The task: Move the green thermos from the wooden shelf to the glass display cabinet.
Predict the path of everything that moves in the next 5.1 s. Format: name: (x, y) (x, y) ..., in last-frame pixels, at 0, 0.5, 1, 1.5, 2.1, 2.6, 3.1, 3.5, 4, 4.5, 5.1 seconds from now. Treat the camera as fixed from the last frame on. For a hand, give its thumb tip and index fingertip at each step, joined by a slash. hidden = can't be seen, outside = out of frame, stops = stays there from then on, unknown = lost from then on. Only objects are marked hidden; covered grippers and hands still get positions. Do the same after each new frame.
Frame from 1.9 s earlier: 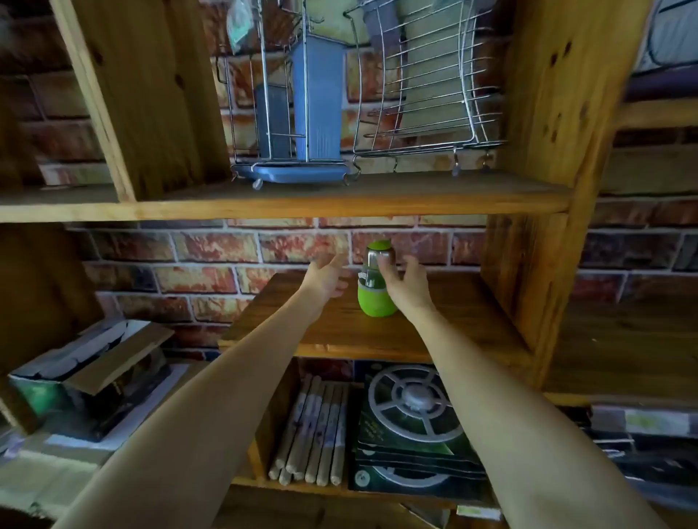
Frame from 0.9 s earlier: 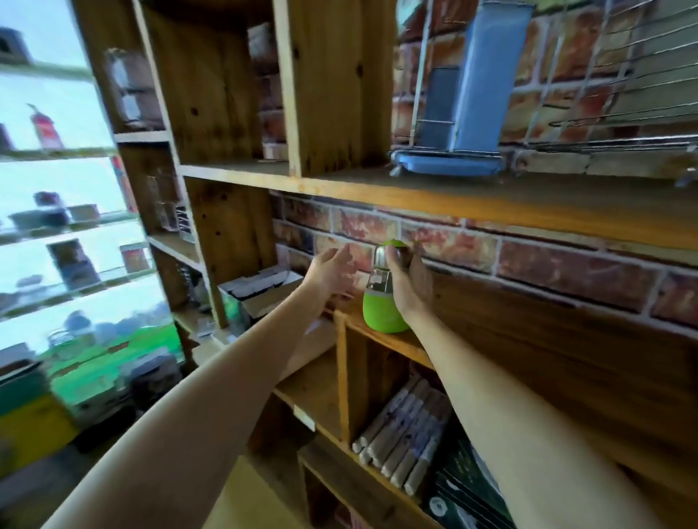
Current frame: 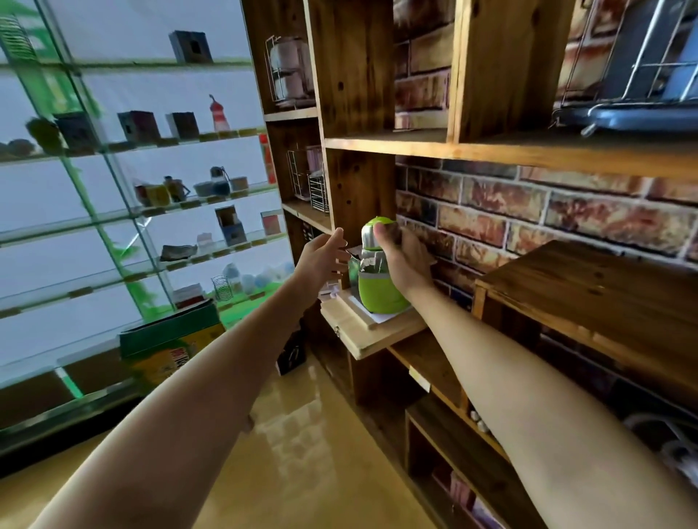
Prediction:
green thermos bottle: (378, 270) (388, 279) (390, 325) (378, 329) (380, 324) (328, 311) (294, 287) (281, 265) (266, 246) (229, 241) (195, 240)
left hand: (340, 232)/(347, 247) (338, 236)/(345, 254) (339, 291)/(345, 310) (321, 300)/(325, 317) (314, 296)/(315, 312) (276, 277)/(283, 294) (237, 262)/(248, 277) (235, 243)/(244, 256) (223, 231)/(231, 243) (192, 229)/(201, 239) (158, 226)/(168, 237)
right hand: (379, 221)/(378, 238) (390, 227)/(384, 251) (402, 270)/(383, 285) (388, 271)/(370, 288) (387, 269)/(371, 288) (322, 264)/(319, 282) (282, 243)/(286, 266) (272, 227)/(271, 245) (257, 213)/(260, 230) (220, 211)/(222, 226) (184, 213)/(186, 226)

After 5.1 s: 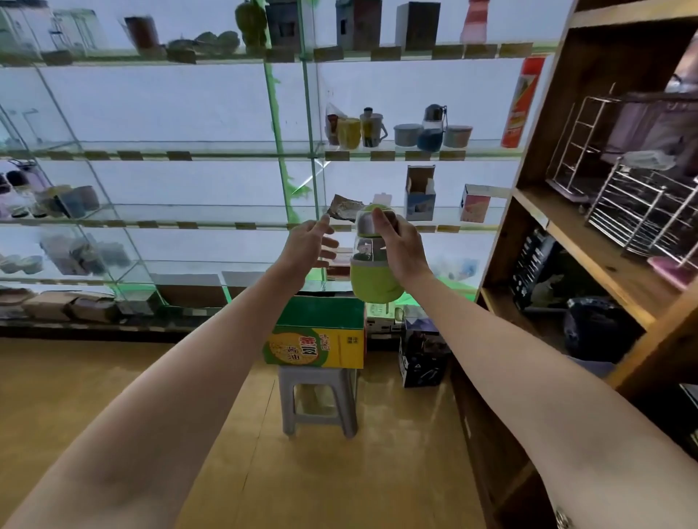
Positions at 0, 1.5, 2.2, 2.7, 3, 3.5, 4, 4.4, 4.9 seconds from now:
green thermos bottle: (374, 257) (282, 236) (271, 208) (252, 194) (230, 180) (200, 160) (181, 138) (165, 129) (143, 128)
left hand: (325, 218)/(334, 237) (256, 201)/(262, 212) (244, 181)/(249, 191) (222, 169)/(227, 181) (204, 154)/(215, 167) (172, 137)/(176, 146) (156, 114)/(161, 125) (143, 107)/(145, 117) (115, 106)/(120, 116)
right hand: (374, 210)/(368, 228) (265, 192)/(265, 210) (255, 167)/(259, 183) (230, 155)/(240, 172) (206, 135)/(203, 151) (194, 125)/(194, 142) (184, 105)/(181, 120) (168, 104)/(165, 118) (138, 104)/(140, 118)

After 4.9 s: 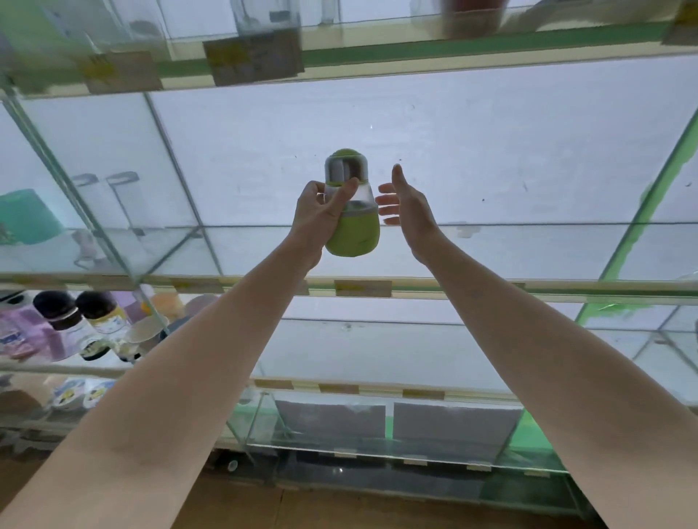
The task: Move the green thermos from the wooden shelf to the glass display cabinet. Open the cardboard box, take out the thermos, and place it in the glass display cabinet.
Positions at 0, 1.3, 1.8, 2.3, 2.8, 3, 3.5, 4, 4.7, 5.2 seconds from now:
green thermos bottle: (350, 206) (246, 202) (229, 200) (226, 206) (208, 205) (208, 205) (208, 205) (208, 205) hidden hidden
left hand: (358, 180)/(341, 194) (228, 176)/(224, 176) (206, 174)/(199, 175) (197, 192)/(180, 166) (200, 183)/(204, 168) (230, 173)/(231, 165) (292, 163)/(301, 173) (381, 182)/(397, 205) (596, 358)/(603, 384) outside
right hand: (396, 168)/(375, 194) (265, 166)/(262, 188) (235, 167)/(238, 189) (223, 176)/(231, 196) (242, 171)/(243, 192) (258, 166)/(256, 187) (329, 162)/(322, 185) (447, 197)/(426, 221) outside/(661, 422) outside

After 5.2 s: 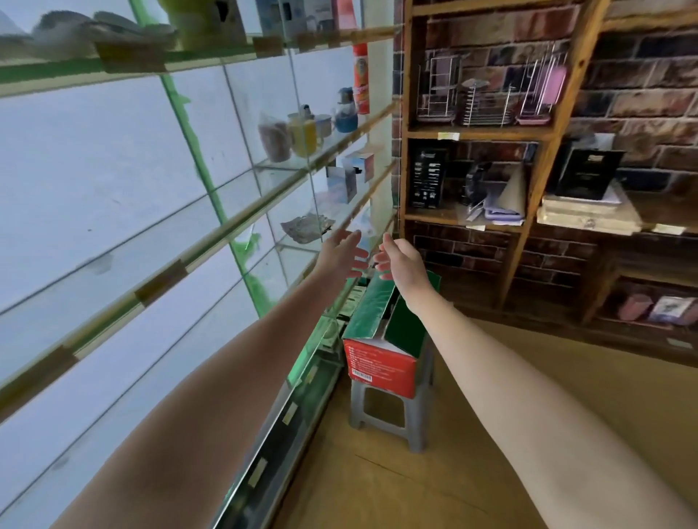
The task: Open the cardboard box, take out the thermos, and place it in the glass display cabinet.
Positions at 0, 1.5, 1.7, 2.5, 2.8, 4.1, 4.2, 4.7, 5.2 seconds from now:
green and yellow cardboard box: (389, 333) (389, 333) (395, 306) (399, 317) (405, 310) (410, 311) (406, 311) (397, 309) (387, 297)
left hand: (358, 235)/(358, 242) (401, 264)/(404, 272) (403, 269)/(404, 277) (405, 279)/(409, 281) (431, 277)/(435, 277) (409, 281)/(411, 280) (395, 280)/(397, 280) (374, 280)/(376, 281) (346, 270)/(347, 273)
right hand: (386, 235)/(380, 246) (420, 269)/(419, 276) (422, 273)/(420, 280) (421, 280)/(421, 284) (441, 277)/(442, 282) (428, 282)/(426, 282) (415, 284)/(413, 285) (389, 287)/(386, 290) (355, 278)/(350, 277)

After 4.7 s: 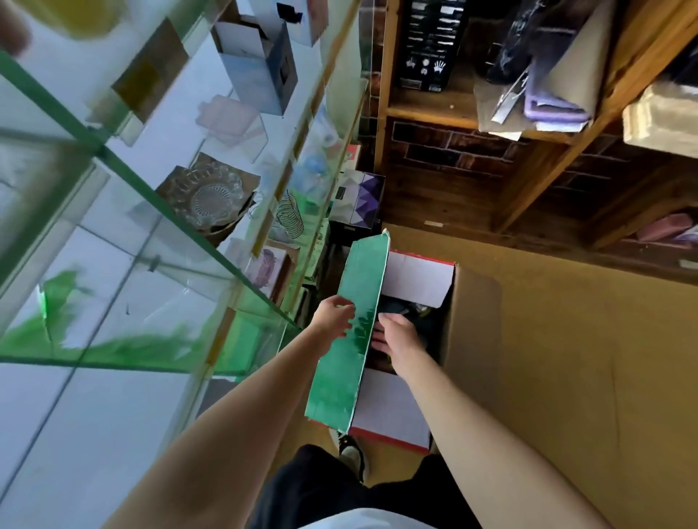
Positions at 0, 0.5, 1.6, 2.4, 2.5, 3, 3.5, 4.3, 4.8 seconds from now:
green and yellow cardboard box: (393, 349) (376, 343) (383, 346) (408, 347) (404, 344) (403, 351) (400, 373) (403, 369) (393, 345)
left hand: (351, 308)/(354, 307) (298, 297)/(300, 297) (346, 320)/(353, 317) (380, 369)/(381, 367) (377, 378)/(380, 375) (355, 405)/(362, 412) (323, 505)/(322, 508) (374, 364)/(379, 366) (409, 295)/(404, 299)
right hand: (379, 316)/(373, 318) (316, 309)/(307, 307) (375, 323)/(371, 325) (400, 366)/(399, 370) (401, 365)/(398, 369) (385, 399)/(383, 402) (358, 483)/(355, 485) (403, 348)/(400, 353) (419, 272)/(416, 273)

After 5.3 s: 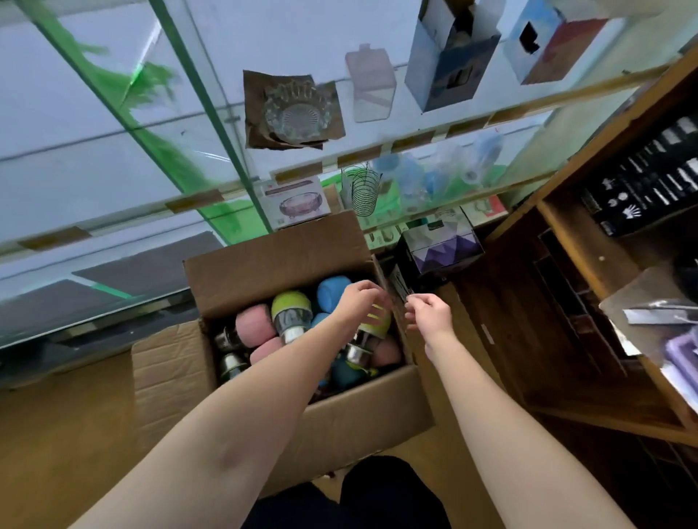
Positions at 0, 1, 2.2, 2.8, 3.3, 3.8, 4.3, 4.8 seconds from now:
green thermos bottle: (292, 317) (292, 317) (292, 317) (292, 317) (288, 318) (257, 312) (231, 298) (240, 241)
left hand: (378, 302)/(385, 299) (413, 311)/(412, 306) (242, 350)/(248, 342) (258, 328)/(264, 321) (242, 313)/(248, 307) (221, 314)/(231, 287) (217, 317)/(233, 268) (223, 252)/(225, 217)
right hand: (410, 301)/(407, 300) (444, 315)/(441, 308) (291, 358)/(293, 356) (279, 341)/(313, 332) (274, 328)/(304, 321) (246, 314)/(284, 296) (199, 281)/(225, 264) (260, 170)/(286, 189)

